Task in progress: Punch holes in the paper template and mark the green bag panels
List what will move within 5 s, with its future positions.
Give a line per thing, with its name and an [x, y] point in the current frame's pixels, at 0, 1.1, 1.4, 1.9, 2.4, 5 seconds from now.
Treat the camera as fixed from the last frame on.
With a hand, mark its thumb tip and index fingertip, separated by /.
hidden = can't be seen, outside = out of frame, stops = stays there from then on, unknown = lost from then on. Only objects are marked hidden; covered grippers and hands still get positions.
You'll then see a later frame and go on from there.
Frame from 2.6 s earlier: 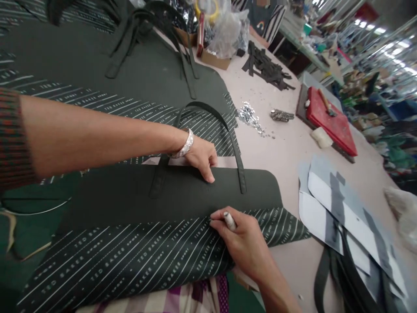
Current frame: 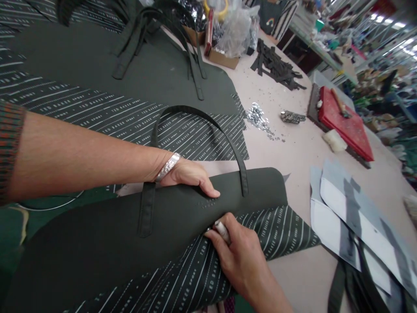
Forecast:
green bag panel with strap and white backing: [173, 252] [173, 260] [181, 253] [177, 248] [173, 257] [173, 181]
white-handled hand tool: [222, 230] [218, 231] [216, 232] [217, 233] [215, 238] [202, 179]
left hand: [220, 199]/[218, 211] [191, 225]/[201, 223] [194, 230]/[199, 228] [190, 221]/[195, 218] [184, 230]/[192, 229] unknown
right hand: [212, 232]/[216, 234] [207, 234]/[216, 239] [206, 233]/[215, 238] [205, 236]/[208, 235] [204, 240]/[208, 244] [196, 185]/[194, 189]

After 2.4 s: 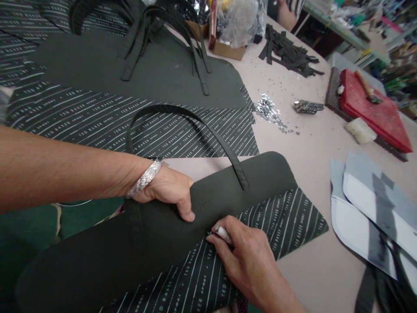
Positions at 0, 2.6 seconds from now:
green bag panel with strap and white backing: [182, 252] [180, 178]
white-handled hand tool: [223, 235] [209, 175]
right hand: [213, 236]/[217, 241] [203, 181]/[202, 186]

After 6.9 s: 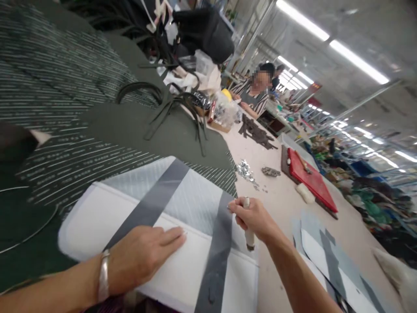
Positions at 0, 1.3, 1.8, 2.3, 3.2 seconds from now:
green bag panel with strap and white backing: [176, 226] [164, 223] [171, 220] [169, 221] [167, 221]
white-handled hand tool: [248, 224] [223, 242] [211, 235] [207, 235] [205, 235]
left hand: [159, 249]/[183, 243] [165, 251]/[184, 242] [169, 248]/[184, 241] stops
right hand: [230, 206]/[228, 213] [206, 220]/[206, 228] [239, 215]/[236, 218] [240, 216]/[234, 218] [206, 218]/[196, 220]

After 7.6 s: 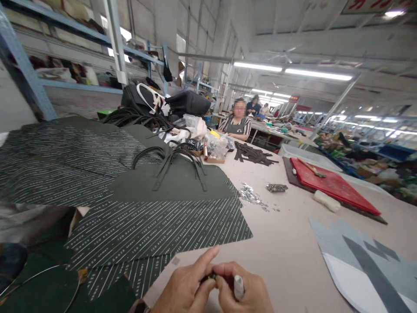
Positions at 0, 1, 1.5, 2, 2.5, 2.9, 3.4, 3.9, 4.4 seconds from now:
green bag panel with strap and white backing: [169, 204] [169, 204] [174, 203] [189, 269] outside outside outside outside outside
white-handled hand tool: hidden hidden hidden outside [259, 303] [256, 297] [253, 305] [258, 305] [265, 312]
small metal snap fastener: [212, 276] hidden hidden hidden hidden hidden hidden hidden outside
left hand: [206, 279]/[219, 248] [174, 197]/[176, 201] [164, 176]/[158, 177] [186, 213]/[174, 217] [208, 236]/[204, 238] [213, 243]/[211, 233] [214, 254]/[213, 239] [230, 269]/[220, 265] [234, 286]/[235, 291]

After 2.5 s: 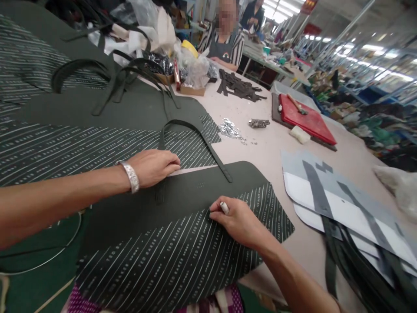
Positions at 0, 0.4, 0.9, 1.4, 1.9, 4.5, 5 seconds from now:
green bag panel with strap and white backing: [186, 222] [181, 222] [184, 219] [180, 227] [183, 237] hidden hidden
left hand: [178, 166]/[175, 169] [186, 172]/[184, 165] [187, 181]/[186, 170] [199, 190]/[191, 188] [203, 200]/[204, 203] unknown
right hand: [214, 214]/[212, 215] [211, 212]/[210, 213] [212, 213]/[207, 213] [213, 214]/[209, 214] [216, 219]/[215, 221] [246, 147]/[248, 144] [243, 143]/[245, 141]

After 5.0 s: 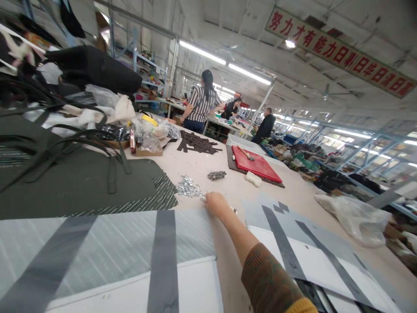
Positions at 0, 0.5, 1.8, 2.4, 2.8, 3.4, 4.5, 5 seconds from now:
green bag panel with strap and white backing: hidden outside [54, 310] outside outside [50, 312] [50, 312] [53, 307]
white-handled hand tool: hidden [209, 254] [114, 311] [123, 293] [131, 276] [129, 276] [132, 290] [142, 276]
small silver washer: hidden [183, 231] hidden hidden hidden hidden [106, 298] [107, 297]
right hand: [203, 203]/[205, 199] [182, 230]/[183, 230] [104, 306]/[111, 295] [107, 299]/[106, 279] [105, 290]/[110, 280] [111, 294]/[112, 303] [138, 253]/[134, 263] [171, 230]/[162, 240]

